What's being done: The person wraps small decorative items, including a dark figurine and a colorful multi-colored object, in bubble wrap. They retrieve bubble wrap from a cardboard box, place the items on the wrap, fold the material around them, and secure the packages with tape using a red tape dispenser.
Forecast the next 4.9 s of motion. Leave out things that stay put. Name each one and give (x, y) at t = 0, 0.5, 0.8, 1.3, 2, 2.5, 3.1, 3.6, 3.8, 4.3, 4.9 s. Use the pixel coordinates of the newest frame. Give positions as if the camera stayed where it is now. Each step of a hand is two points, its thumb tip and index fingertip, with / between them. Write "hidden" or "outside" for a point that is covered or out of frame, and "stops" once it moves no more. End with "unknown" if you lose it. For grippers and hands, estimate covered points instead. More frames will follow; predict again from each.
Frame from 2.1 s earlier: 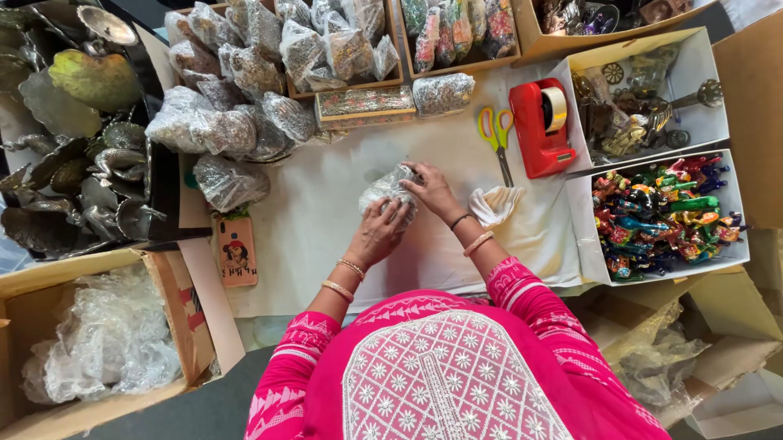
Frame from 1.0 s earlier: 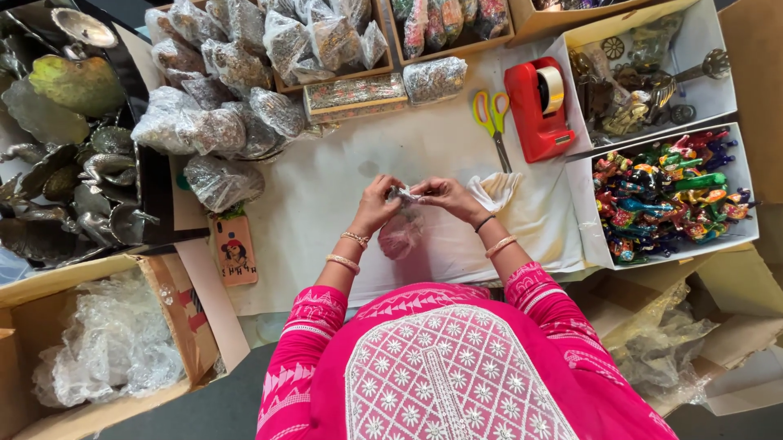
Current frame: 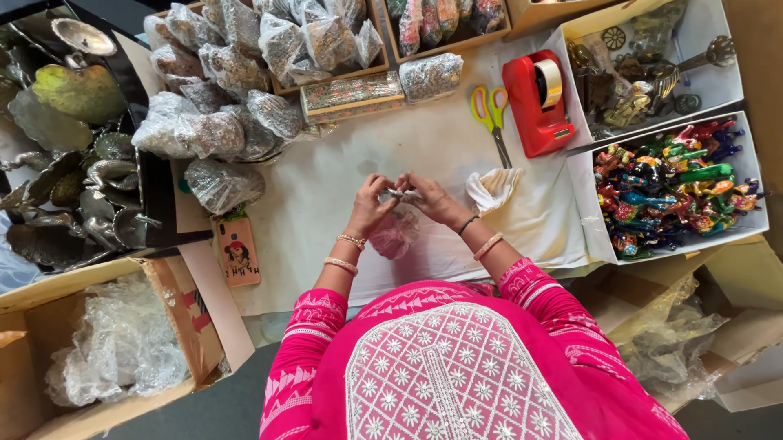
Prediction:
bubble-wrapped package: (394, 227) (404, 212) (386, 196) (371, 177) (280, 180) (249, 178) (244, 180) stops
left hand: (396, 198)/(392, 185) (387, 182)/(386, 180) (373, 182)/(376, 184) (365, 186)/(372, 186) (289, 191)/(294, 188) (257, 186)/(264, 183) (250, 185)/(251, 188) (259, 206)/(251, 197) (298, 208)/(276, 202) (296, 243)/(264, 228) (247, 242)/(216, 234)
right hand: (402, 199)/(400, 183) (422, 172)/(416, 160) (434, 177)/(419, 166) (388, 201)/(387, 171) (390, 210)/(382, 187) (391, 208)/(381, 188) (393, 206)/(383, 187) (393, 206)/(384, 186) (394, 205)/(384, 186) (394, 199)/(382, 183) (396, 197)/(384, 182)

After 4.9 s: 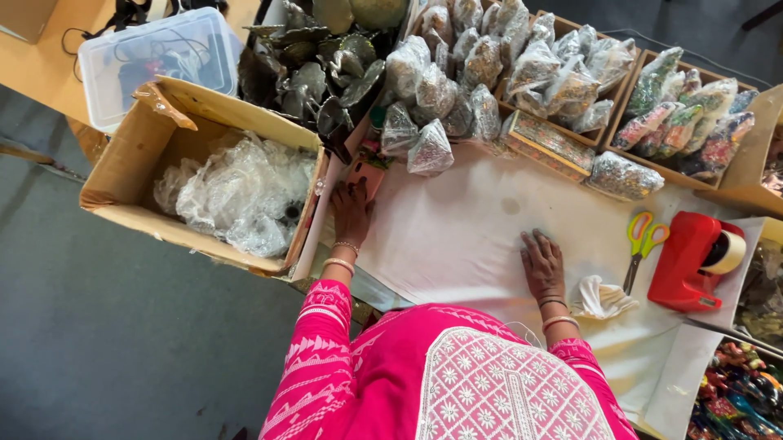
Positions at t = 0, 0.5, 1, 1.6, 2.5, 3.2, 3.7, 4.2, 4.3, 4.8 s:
phone in pink cartoon case: (361, 186) (361, 186) (361, 186) (359, 197) (384, 221) (485, 280) (492, 263) (369, 210) (373, 210) (380, 221)
left hand: (373, 201)/(359, 178) (373, 217)/(359, 193) (356, 276)/(354, 272) (374, 215)/(356, 192) (372, 229)/(388, 214) (499, 256)/(507, 264) (476, 274)/(486, 259) (377, 227)/(363, 203) (381, 230)/(366, 203) (388, 239)/(376, 211)
right hand: (524, 251)/(524, 233) (524, 250)/(524, 232) (527, 249)/(526, 231) (526, 250)/(526, 233) (527, 250)/(528, 233) (499, 261)/(495, 234) (555, 226)/(540, 234) (532, 246)/(532, 242) (533, 245)/(534, 242) (541, 243)/(545, 239)

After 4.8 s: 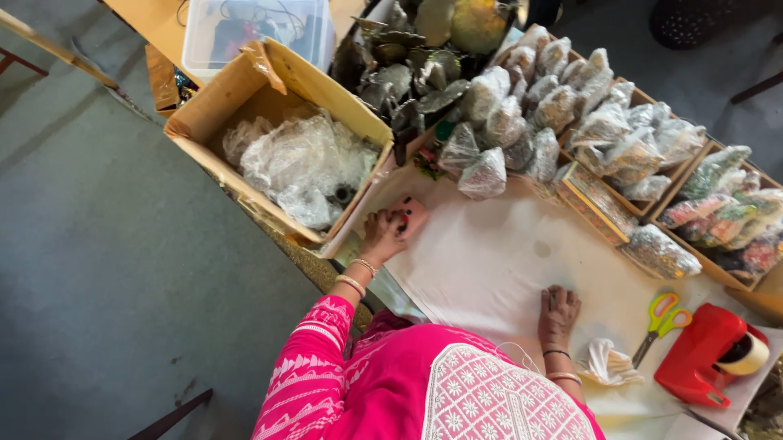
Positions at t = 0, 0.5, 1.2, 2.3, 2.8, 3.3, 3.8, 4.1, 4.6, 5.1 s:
phone in pink cartoon case: (404, 221) (432, 225) (285, 42) (296, 43) stops
white wiping cloth: (611, 363) (611, 363) (611, 363) (611, 363) (611, 363) (611, 363) (611, 363) (621, 374) (619, 355) (630, 345)
left hand: (404, 241)/(402, 212) (412, 261)/(428, 213) (286, 67)/(286, 35) (271, 32)/(280, 27) (376, 201)/(350, 180) (345, 211)/(342, 199) (441, 285)/(454, 263) (413, 303)/(426, 276) (399, 238)/(393, 238) (312, 166)/(313, 134)
right hand: (545, 291)/(550, 289) (566, 300)/(573, 305) (558, 315)/(568, 323) (547, 308)/(560, 318) (524, 306)/(544, 300) (511, 314)/(532, 296) (508, 349)/(519, 330) (577, 371)/(592, 355) (580, 357)/(608, 343) (593, 346)/(611, 340)

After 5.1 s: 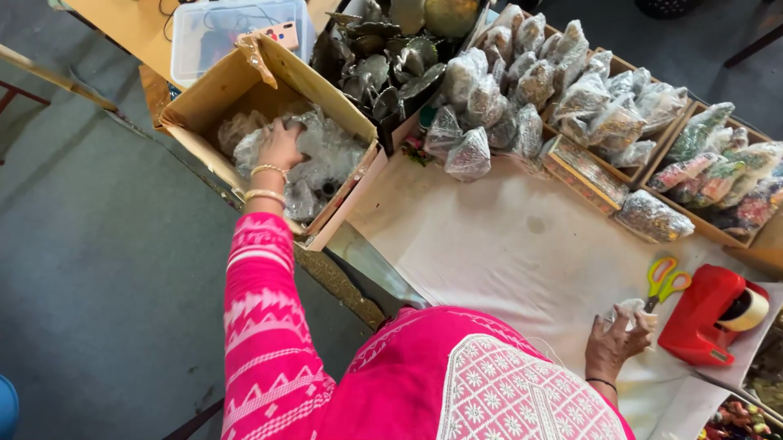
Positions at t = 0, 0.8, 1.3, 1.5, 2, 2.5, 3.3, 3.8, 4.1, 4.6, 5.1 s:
white wiping cloth: (631, 314) (659, 350) stops
small clear bubble wrap sheet: hidden hidden hidden (317, 120) (331, 131) (402, 96) (435, 116) (512, 167) (537, 241) (568, 271) (592, 281)
crumpled bunch of bubble wrap: (300, 159) (306, 155) (332, 144) (312, 154) (315, 171) (315, 163) (315, 163) (318, 168) (304, 172) stops
left hand: (303, 157)/(302, 125) (261, 155)/(259, 149) (335, 123)/(338, 124) (312, 113)/(315, 104) (331, 148)/(326, 118) (311, 167)/(307, 161) (348, 145)/(350, 140) (307, 169)/(310, 156) (413, 166)/(414, 134) (582, 229)/(572, 230) (604, 245)/(627, 220)
right hand: (596, 320)/(613, 312) (465, 183)/(460, 172) (374, 177)/(370, 159) (370, 162)/(360, 142) (356, 146)/(365, 135) (444, 111)/(440, 110) (486, 119)/(483, 115) (562, 152)/(566, 158) (572, 226)/(575, 239) (577, 301)/(578, 296) (629, 288)/(630, 278)

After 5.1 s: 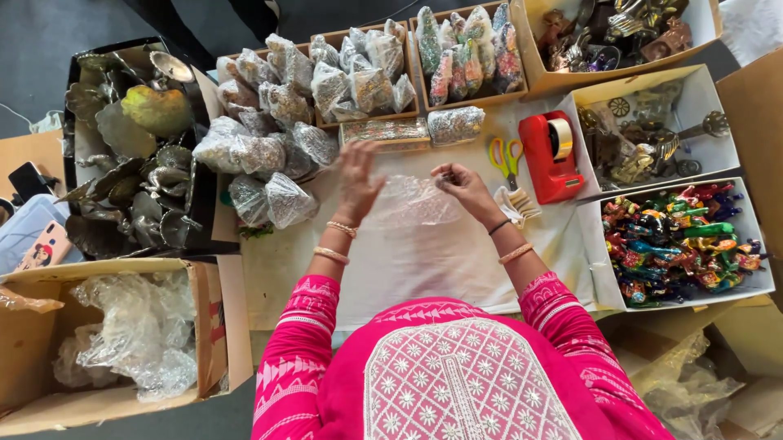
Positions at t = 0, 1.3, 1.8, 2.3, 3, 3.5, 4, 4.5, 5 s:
small clear bubble wrap sheet: (414, 200) (407, 173) (411, 203) (424, 206) (422, 202) (427, 203) (410, 204) stops
left hand: (388, 173)/(380, 145) (365, 172)/(365, 169) (381, 210)/(378, 208) (398, 245)/(386, 196) (396, 227)/(386, 192) (397, 232)/(377, 190) (401, 231)/(381, 189) (397, 225)/(383, 191) (393, 225)/(389, 201)
right hand: (438, 182)/(434, 174) (442, 165)/(435, 154) (435, 202)/(434, 199) (438, 191)/(448, 168) (443, 173)/(444, 169) (459, 175)/(468, 167) (428, 214)/(431, 169) (475, 214)/(476, 193) (596, 210)/(598, 202)

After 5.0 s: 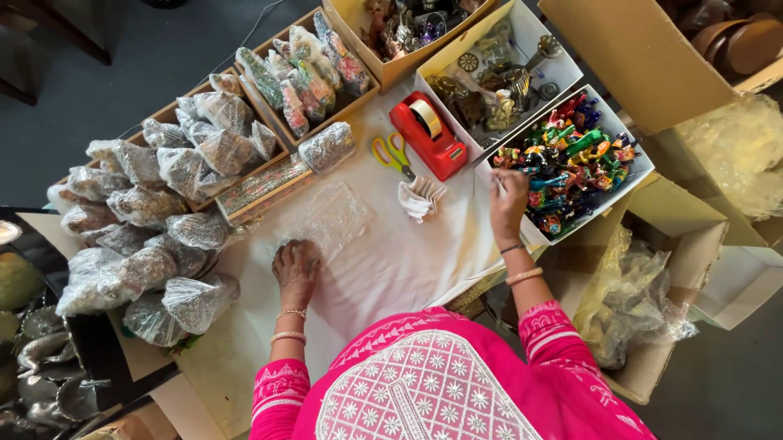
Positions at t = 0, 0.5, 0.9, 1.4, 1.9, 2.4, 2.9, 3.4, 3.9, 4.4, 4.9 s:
white wiping cloth: (421, 198) (421, 198) (421, 198) (421, 198) (421, 198) (419, 219) (309, 253) (344, 247) (368, 228) (393, 209) (398, 203)
copper metal figurine: hidden (489, 108) (492, 105) (451, 151) (330, 257) (320, 252) (324, 268) (323, 259) (316, 263) (314, 265) (318, 269)
left hand: (319, 262)/(304, 241) (321, 266)/(307, 245) (322, 267)/(308, 246) (311, 260)/(299, 242) (322, 257)/(314, 247) (313, 254)/(304, 247) (310, 247)/(315, 235) (305, 244)/(318, 247) (292, 250)/(302, 244) (288, 253)/(298, 252) (297, 252)/(310, 253)
right hand: (490, 180)/(488, 173) (455, 104)/(456, 96) (502, 99)/(506, 96) (473, 155)/(476, 138) (343, 254)/(339, 237) (416, 226)/(412, 218) (311, 267)/(298, 244) (350, 263)/(343, 260) (325, 279)/(317, 266) (389, 212)/(391, 189) (344, 228)/(347, 232)

